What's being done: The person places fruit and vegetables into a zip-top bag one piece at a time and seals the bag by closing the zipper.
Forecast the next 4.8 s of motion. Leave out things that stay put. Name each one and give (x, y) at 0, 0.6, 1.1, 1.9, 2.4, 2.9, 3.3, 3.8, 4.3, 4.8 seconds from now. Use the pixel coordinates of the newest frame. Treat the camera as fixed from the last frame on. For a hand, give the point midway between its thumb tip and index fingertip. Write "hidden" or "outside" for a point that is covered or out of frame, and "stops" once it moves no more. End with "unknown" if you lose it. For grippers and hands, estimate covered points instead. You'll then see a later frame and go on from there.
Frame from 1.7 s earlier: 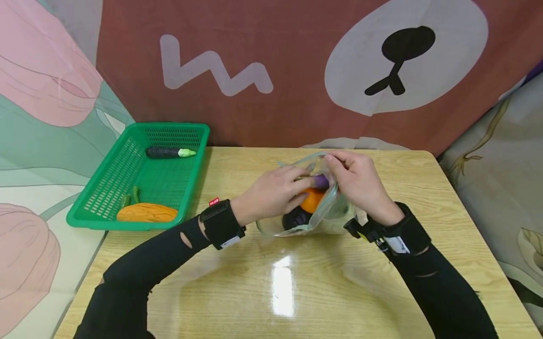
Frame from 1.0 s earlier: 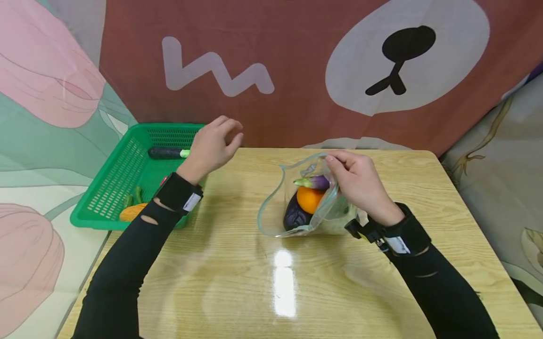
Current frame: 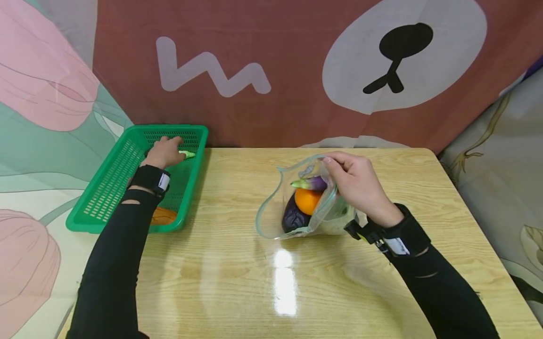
dark slim eggplant with bright green stem: (172, 153) (171, 154) (172, 153) (171, 153) (173, 166) (175, 168) (174, 156) (211, 148) (248, 167) (265, 180)
left hand: (184, 148) (183, 156) (186, 158) (181, 158) (178, 169) (181, 165) (184, 146) (218, 145) (256, 170) (276, 184)

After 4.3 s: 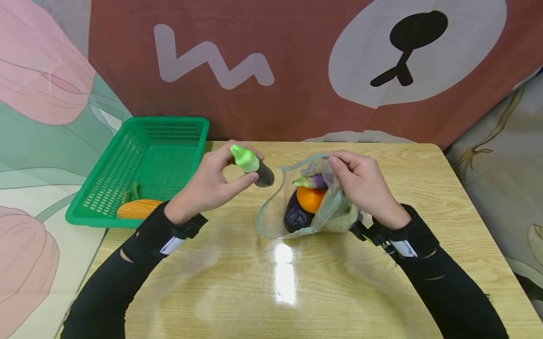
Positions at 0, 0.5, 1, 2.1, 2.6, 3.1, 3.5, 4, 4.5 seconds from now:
clear zip-top bag: (308, 198) (311, 197) (312, 200) (322, 195) (324, 192) (318, 191) (320, 191) stops
dark slim eggplant with bright green stem: (255, 168) (275, 181) (312, 188) hidden hidden (338, 194) stops
left hand: (260, 168) (282, 184) (315, 195) (336, 183) (337, 188) (269, 153) (207, 143) (168, 165) (137, 179)
right hand: (327, 158) (333, 155) (333, 152) (338, 147) (347, 133) (347, 133) (350, 135) (350, 139) (352, 148)

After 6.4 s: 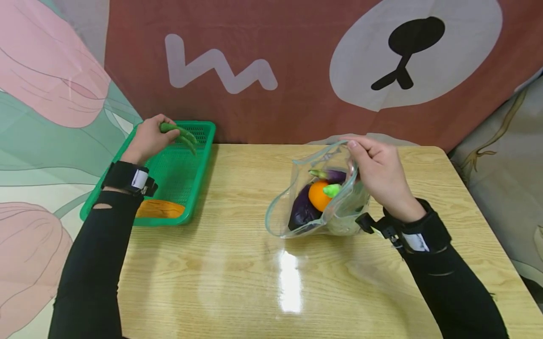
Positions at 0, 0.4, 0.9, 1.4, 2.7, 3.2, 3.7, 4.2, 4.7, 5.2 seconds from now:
bunch of green chili peppers: (181, 134) (231, 129) (254, 134) (297, 179) (308, 193) stops
left hand: (180, 131) (230, 127) (257, 135) (300, 180) (297, 170) (215, 155) unknown

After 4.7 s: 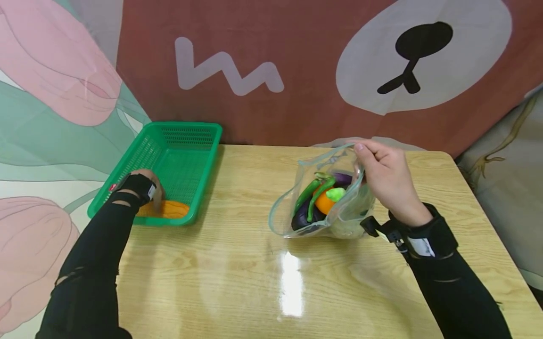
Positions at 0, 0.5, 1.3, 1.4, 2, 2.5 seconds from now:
long ridged orange squash: (161, 209) (161, 208) (171, 185) (170, 182) (174, 137) (215, 132)
left hand: (162, 205) (160, 207) (171, 184) (170, 181) (169, 135) (206, 129)

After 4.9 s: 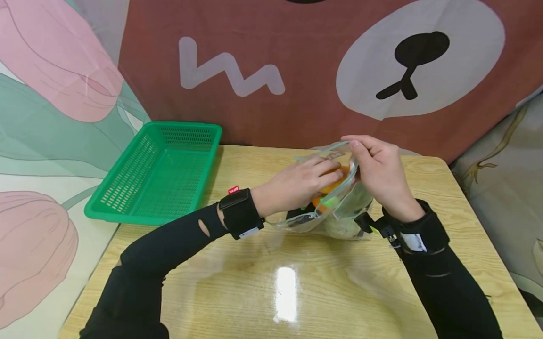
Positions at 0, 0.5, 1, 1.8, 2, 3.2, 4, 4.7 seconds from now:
clear zip-top bag: (331, 198) (329, 196) (326, 193) (322, 186) (316, 176) (300, 182) (306, 178) (307, 178)
dark slim eggplant with bright green stem: (333, 202) (333, 202) (333, 202) (346, 193) (341, 181) hidden (323, 145) (323, 146)
bunch of green chili peppers: (311, 197) (311, 197) (311, 197) (312, 195) (307, 183) (319, 154) (316, 158) (317, 158)
long ridged orange squash: (334, 178) (337, 176) (334, 173) (332, 167) (325, 154) (278, 152) (280, 156) (286, 156)
purple eggplant with pale green stem: hidden hidden hidden hidden hidden (271, 175) (277, 177) (284, 179)
left hand: (337, 182) (334, 179) (307, 166) (305, 154) (298, 143) (236, 142) (260, 147) (255, 149)
right hand: (350, 139) (355, 136) (357, 134) (349, 164) (334, 187) (363, 148) (367, 140) (376, 136)

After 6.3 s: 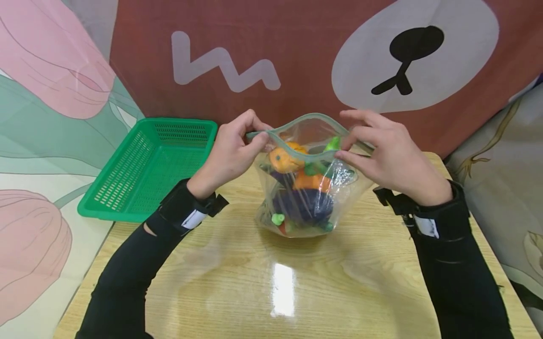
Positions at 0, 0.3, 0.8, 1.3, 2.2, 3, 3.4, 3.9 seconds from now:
clear zip-top bag: (305, 178) (301, 175) (302, 186) (289, 189) (280, 186) (272, 180) stops
dark slim eggplant with bright green stem: (329, 152) (318, 139) (327, 161) (326, 181) (319, 177) (311, 168) (308, 164) (304, 159)
bunch of green chili peppers: (316, 168) (313, 152) (315, 169) (311, 180) hidden hidden hidden (295, 162)
long ridged orange squash: (288, 157) (279, 156) (283, 162) (284, 162) (276, 157) (264, 155) (262, 155) (258, 156)
purple eggplant with pale green stem: (281, 177) (274, 177) (277, 182) (272, 179) (262, 174) (253, 174) stops
left hand: (269, 135) (260, 134) (267, 138) (269, 132) (268, 129) (245, 119) (241, 119) (234, 123)
right hand: (344, 158) (351, 149) (337, 154) (312, 182) (267, 135) (291, 148) (295, 165) (313, 160)

